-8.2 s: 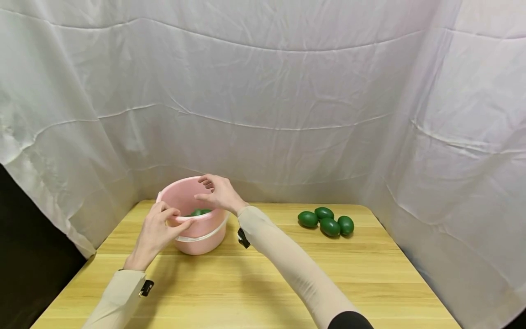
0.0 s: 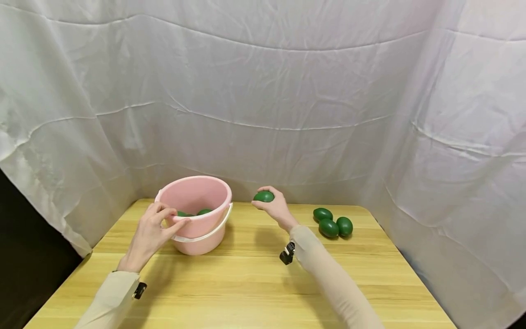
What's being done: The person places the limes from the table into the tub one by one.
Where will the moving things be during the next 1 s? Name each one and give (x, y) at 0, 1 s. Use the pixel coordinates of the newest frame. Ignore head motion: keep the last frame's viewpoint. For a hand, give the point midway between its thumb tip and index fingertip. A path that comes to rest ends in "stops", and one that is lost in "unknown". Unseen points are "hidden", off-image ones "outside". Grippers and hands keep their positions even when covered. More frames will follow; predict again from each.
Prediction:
green lime: (264, 197) (225, 181)
right hand: (256, 197) (217, 181)

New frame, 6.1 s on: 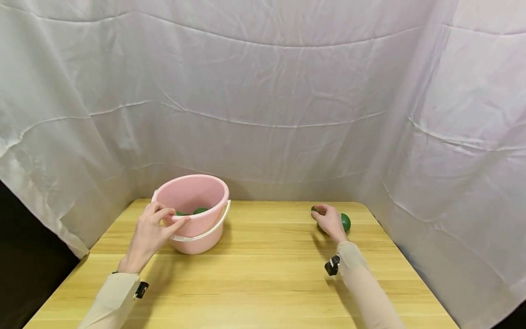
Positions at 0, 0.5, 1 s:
right hand: (315, 208) (328, 213) (322, 218)

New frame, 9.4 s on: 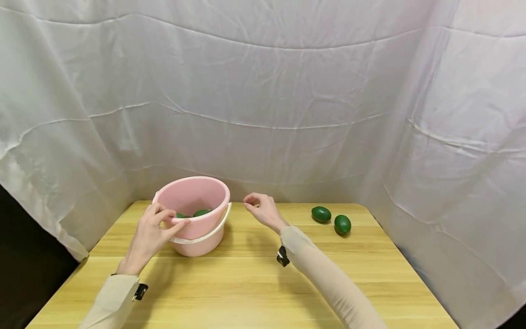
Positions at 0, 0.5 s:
right hand: (245, 204) (263, 205)

